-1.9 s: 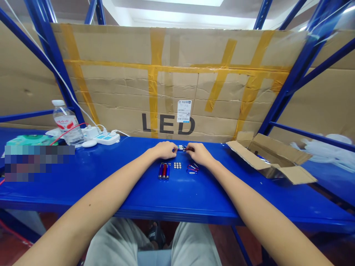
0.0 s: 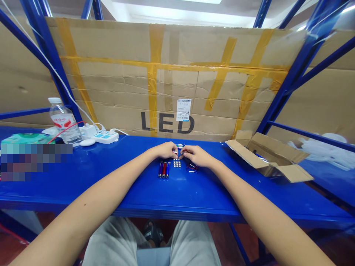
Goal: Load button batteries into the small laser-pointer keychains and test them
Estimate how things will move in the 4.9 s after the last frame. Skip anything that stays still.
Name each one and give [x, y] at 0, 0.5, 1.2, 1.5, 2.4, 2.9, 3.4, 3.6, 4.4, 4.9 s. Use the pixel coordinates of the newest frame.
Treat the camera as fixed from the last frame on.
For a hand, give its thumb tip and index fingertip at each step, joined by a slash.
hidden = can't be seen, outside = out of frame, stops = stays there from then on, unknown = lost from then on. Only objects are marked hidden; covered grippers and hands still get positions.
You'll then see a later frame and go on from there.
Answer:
red laser pointer body: hidden hidden hidden hidden [150, 158] [155, 169] stops
red carabiner with end cap: [183, 151] [184, 152] [188, 148] [189, 148] [190, 148] [190, 149] [190, 149] [190, 149] [184, 148] [182, 146]
left hand: [177, 159]/[176, 157] [178, 160]/[177, 158] [174, 152]/[173, 150] [158, 152]/[158, 152] [152, 154]/[153, 154] [157, 165]/[157, 163] [159, 168]/[158, 162] [160, 168]/[158, 162] [183, 152]/[185, 149] [179, 148]/[179, 147]
right hand: [184, 154]/[181, 156] [185, 155]/[181, 157] [188, 151]/[185, 153] [189, 150]/[187, 152] [191, 150]/[188, 153] [191, 151]/[189, 154] [191, 152]/[189, 155] [191, 151]/[189, 155] [183, 150]/[183, 155] [182, 150]/[176, 143]

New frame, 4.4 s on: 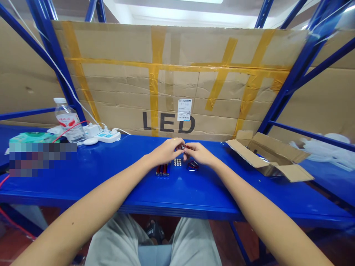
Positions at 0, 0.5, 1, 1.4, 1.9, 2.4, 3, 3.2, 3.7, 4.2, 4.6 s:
red carabiner with end cap: [185, 147] [182, 146] [181, 145] [183, 145] [194, 143] [197, 150] [201, 158] [200, 161] [197, 162] stops
left hand: [183, 151]/[186, 148] [180, 147]/[180, 146] [177, 147]/[180, 145] [180, 148]/[182, 147] [173, 145]/[176, 142] [164, 146]/[165, 146] [160, 152]/[161, 152] [158, 153]/[159, 153] [161, 152]/[160, 155] [158, 156]/[159, 158] [158, 159]/[159, 161]
right hand: [184, 149]/[184, 154] [183, 149]/[177, 142] [183, 149]/[176, 142] [184, 149]/[179, 144] [195, 146]/[192, 144] [199, 159]/[201, 158] [203, 159]/[199, 159] [202, 159]/[199, 160] [199, 159]/[197, 160] [199, 157]/[196, 156] [199, 157]/[196, 157]

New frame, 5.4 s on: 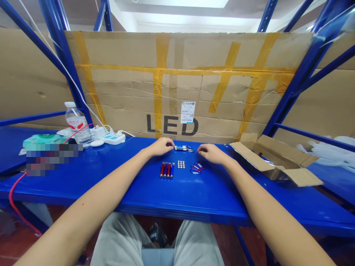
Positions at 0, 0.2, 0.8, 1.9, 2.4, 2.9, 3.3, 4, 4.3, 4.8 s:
left hand: [174, 147]/[175, 148] [180, 149]/[184, 149] [183, 153]/[184, 153] [188, 146]/[187, 148] [189, 146]/[186, 150] [180, 155]/[181, 156] [178, 156]/[180, 156] [181, 155]/[182, 156] [182, 157]/[182, 158] [181, 158]/[181, 159]
right hand: [201, 152]/[198, 153] [198, 151]/[192, 150] [193, 151]/[188, 151] [192, 147]/[189, 150] [193, 145]/[188, 148] [192, 151]/[191, 156] [192, 152]/[192, 156] [189, 150]/[189, 153] stops

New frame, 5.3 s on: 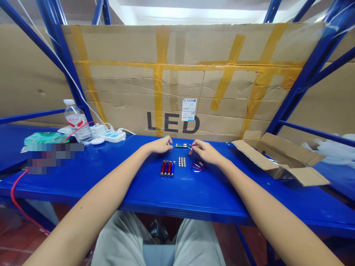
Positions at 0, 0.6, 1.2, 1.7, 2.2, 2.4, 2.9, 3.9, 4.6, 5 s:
blue-purple laser pointer body: hidden [153, 164] [157, 170] [159, 170] stops
blue-purple carabiner with end cap: [194, 146] [197, 147] [197, 147] [197, 148] [196, 149] [196, 148] [187, 148] [177, 156] [177, 156] [181, 148]
left hand: [172, 147]/[173, 145] [160, 160]/[158, 159] [160, 166]/[159, 163] [161, 166]/[159, 162] [163, 167]/[160, 163] [163, 166]/[160, 163] [163, 155]/[165, 157] [164, 160]/[168, 160] [166, 161]/[169, 160] [177, 149]/[180, 146]
right hand: [192, 147]/[192, 149] [196, 147]/[196, 150] [196, 147]/[197, 150] [196, 149]/[196, 152] [195, 149]/[196, 153] [195, 149]/[196, 153] [188, 148]/[187, 150] [177, 155]/[176, 158] [177, 156]/[176, 158] [181, 149]/[181, 151]

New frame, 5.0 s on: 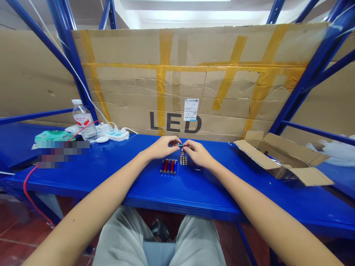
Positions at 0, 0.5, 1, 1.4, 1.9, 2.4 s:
blue-purple carabiner with end cap: [183, 146] [185, 144] [186, 144] [186, 145] [187, 145] [211, 152]
left hand: [179, 148]/[181, 145] [183, 145]/[183, 144] [184, 144]/[186, 142] [184, 146]/[187, 144] [182, 142]/[184, 140] [163, 152]/[164, 152]
right hand: [183, 147]/[182, 150] [184, 144]/[188, 143] [188, 144]/[187, 145] [188, 146]/[186, 149] [190, 146]/[187, 147] [212, 158]/[209, 156]

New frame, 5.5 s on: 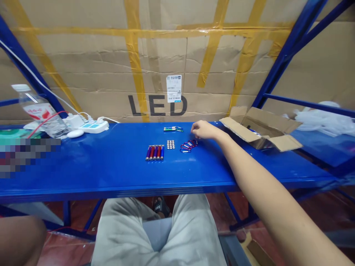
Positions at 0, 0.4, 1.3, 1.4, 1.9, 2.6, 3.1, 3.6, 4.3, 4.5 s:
right hand: [195, 133]/[193, 135] [189, 132]/[186, 132] [182, 128]/[181, 122] [183, 130]/[181, 124] [186, 129]/[189, 123] [183, 126]/[183, 122] [184, 125]/[185, 120] [181, 126]/[183, 120] [182, 126]/[182, 125] [184, 132]/[183, 129]

